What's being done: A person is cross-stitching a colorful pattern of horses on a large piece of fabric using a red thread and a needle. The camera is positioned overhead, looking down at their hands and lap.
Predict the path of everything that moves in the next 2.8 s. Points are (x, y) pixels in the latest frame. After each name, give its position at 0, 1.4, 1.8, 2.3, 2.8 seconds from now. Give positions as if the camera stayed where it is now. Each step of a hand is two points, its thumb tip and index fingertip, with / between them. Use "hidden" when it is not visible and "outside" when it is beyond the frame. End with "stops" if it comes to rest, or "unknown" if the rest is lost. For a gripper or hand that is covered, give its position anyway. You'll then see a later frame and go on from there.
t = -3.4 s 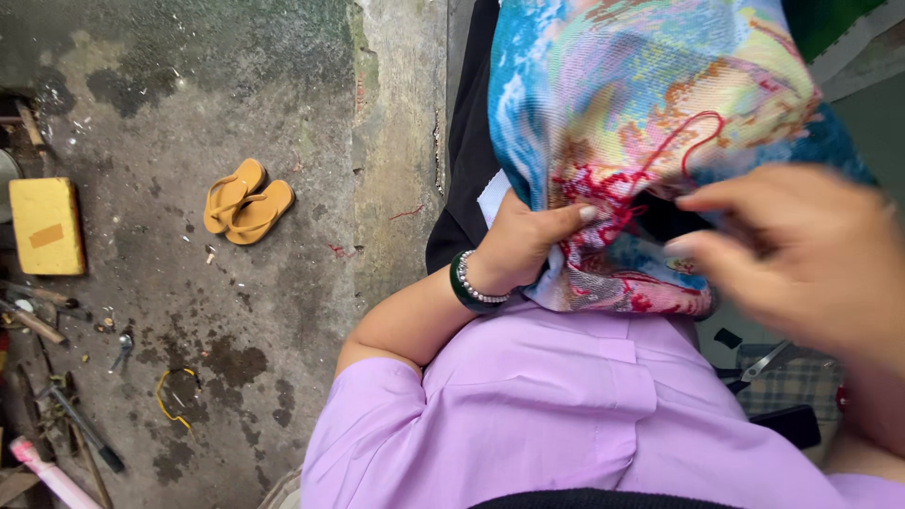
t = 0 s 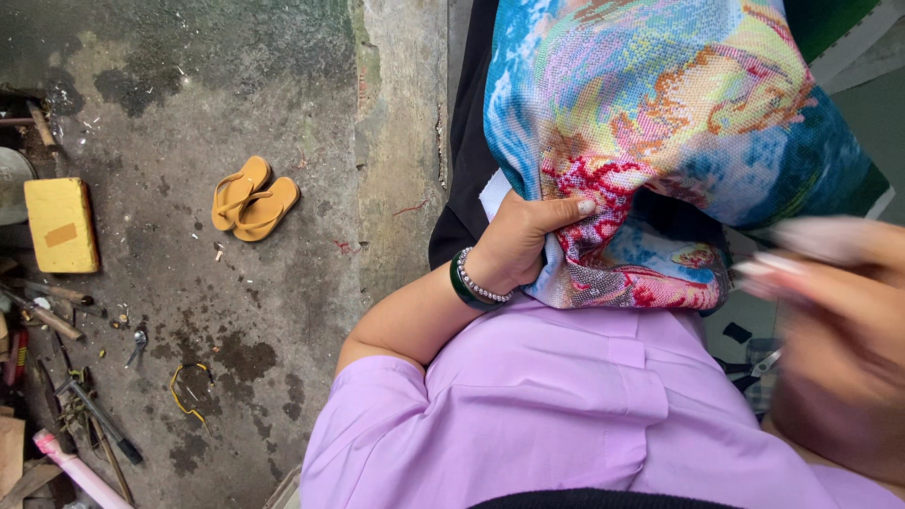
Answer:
right hand: (736, 259)/(716, 256) (657, 234)/(640, 215) (658, 236)/(639, 216) (662, 239)/(639, 214) (661, 224)/(638, 208)

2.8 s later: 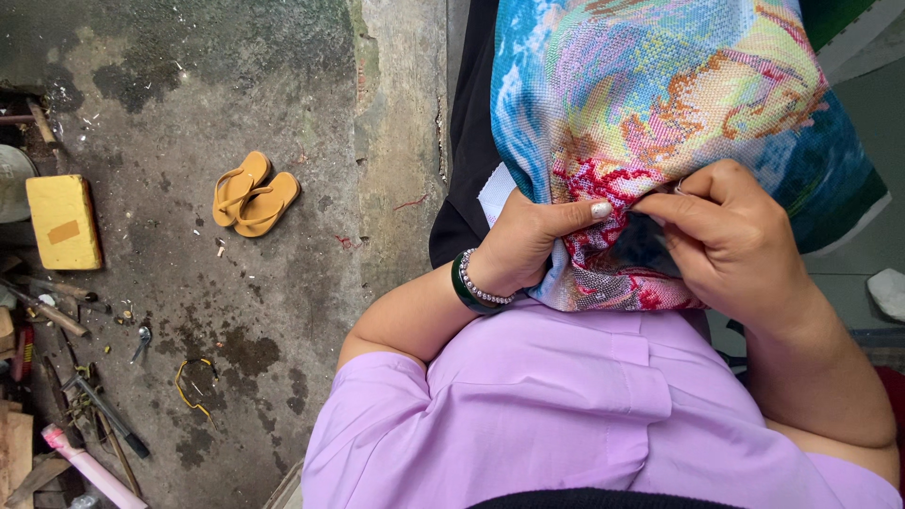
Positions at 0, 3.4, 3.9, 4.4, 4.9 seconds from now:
needle with red thread: (629, 211) (814, 220) (648, 189) stops
left hand: (607, 210)/(608, 153) (620, 213)/(614, 163) (609, 206)/(614, 174) (608, 206)/(609, 168) (610, 209)/(609, 165)
right hand: (665, 218)/(641, 202) (842, 260)/(827, 213) (666, 224)/(650, 211) stops

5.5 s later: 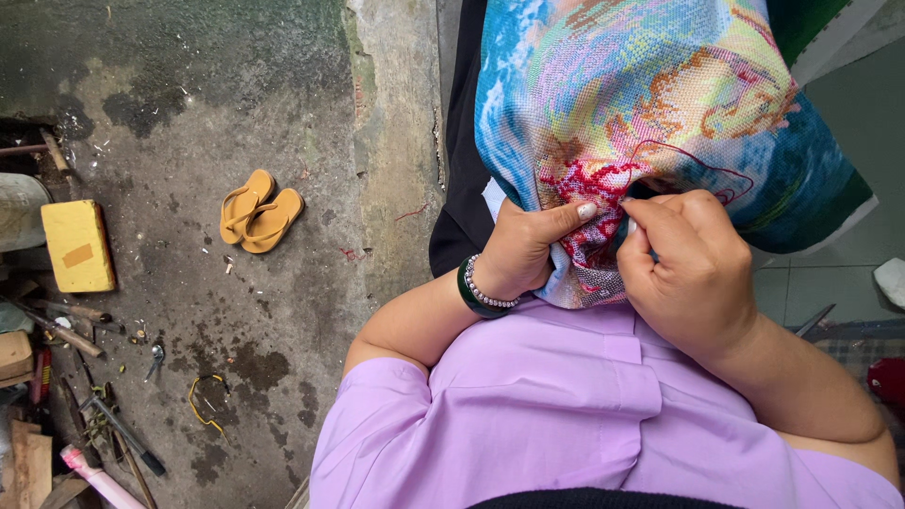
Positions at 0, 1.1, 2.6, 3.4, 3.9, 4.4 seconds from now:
left hand: (597, 210)/(592, 167) (597, 208)/(596, 167) (599, 212)/(595, 164) (611, 218)/(608, 145) (607, 217)/(601, 151) (613, 220)/(609, 157)
right hand: (647, 220)/(627, 201) (646, 218)/(629, 203) (653, 218)/(633, 204) (689, 217)/(665, 198) (658, 189)/(637, 193) (670, 195)/(640, 194)

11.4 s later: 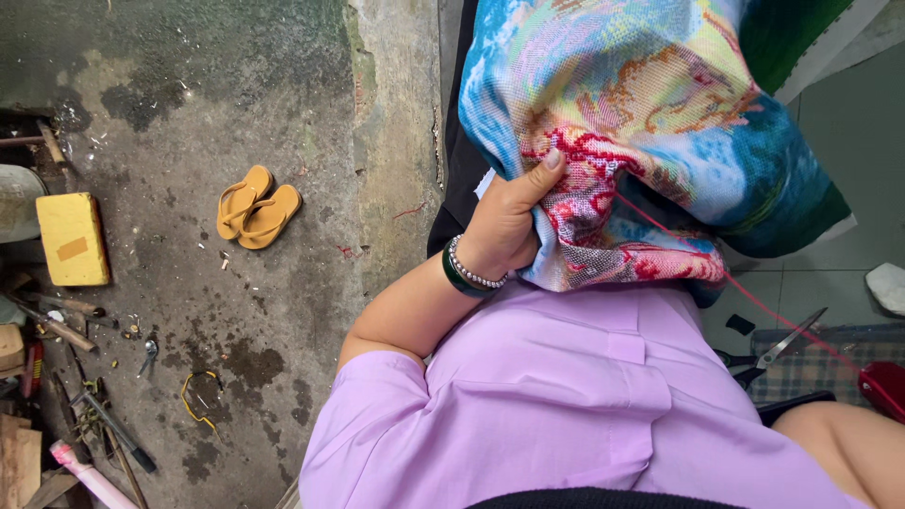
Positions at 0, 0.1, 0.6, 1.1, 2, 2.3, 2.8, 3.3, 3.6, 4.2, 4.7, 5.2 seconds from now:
colorful cross-stitch fabric: (636, 127) (643, 129) (638, 135) (648, 135) stops
needle with red thread: (742, 287) (799, 325) (631, 228) (634, 222) (636, 222) (631, 225) stops
left hand: (568, 157)/(572, 131) (574, 161)/(578, 132) (595, 216)/(598, 170) (602, 211)/(598, 158) (609, 219)/(603, 164) (608, 218)/(602, 159) (608, 218)/(607, 161) (610, 220)/(610, 164) stops
right hand: (812, 367)/(794, 352) (765, 341)/(748, 326) (654, 242)/(640, 230) (665, 243)/(643, 223) (665, 248)/(647, 225) (664, 234)/(644, 223) (663, 230)/(644, 217) (667, 230)/(644, 218) (660, 228)/(643, 217) (661, 235)/(642, 223) (663, 225)/(643, 222) (658, 226)/(640, 223)

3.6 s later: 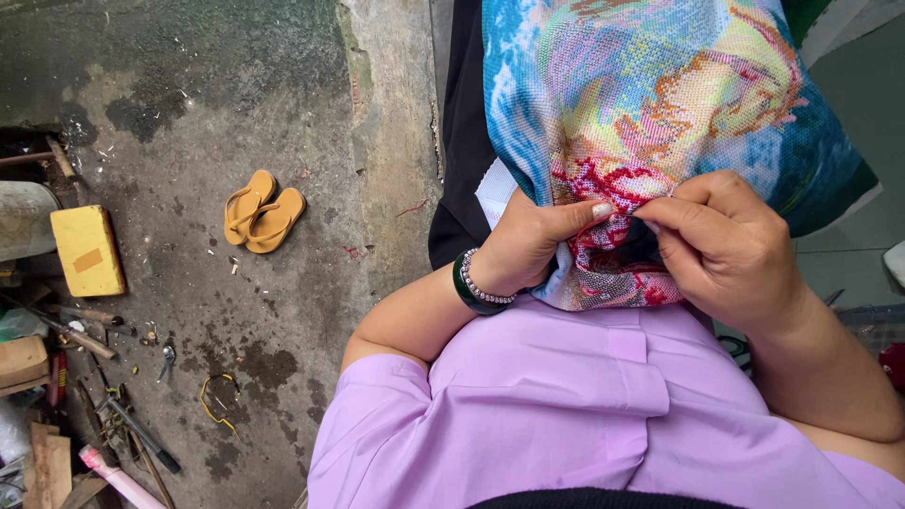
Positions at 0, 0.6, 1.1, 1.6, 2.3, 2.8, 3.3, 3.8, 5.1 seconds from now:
left hand: (611, 209)/(608, 151) (611, 212)/(610, 152) (613, 212)/(612, 153) (611, 214)/(613, 154) (616, 216)/(617, 156) (615, 214)/(614, 149) (616, 213)/(616, 157) (621, 227)/(614, 158) (592, 171)/(591, 146)
right hand: (661, 217)/(643, 207) (662, 224)/(643, 213) (665, 214)/(643, 211) (660, 215)/(641, 213) (660, 215)/(648, 208) (655, 214)/(645, 205) (649, 212)/(651, 207) (678, 233)/(645, 201) unknown

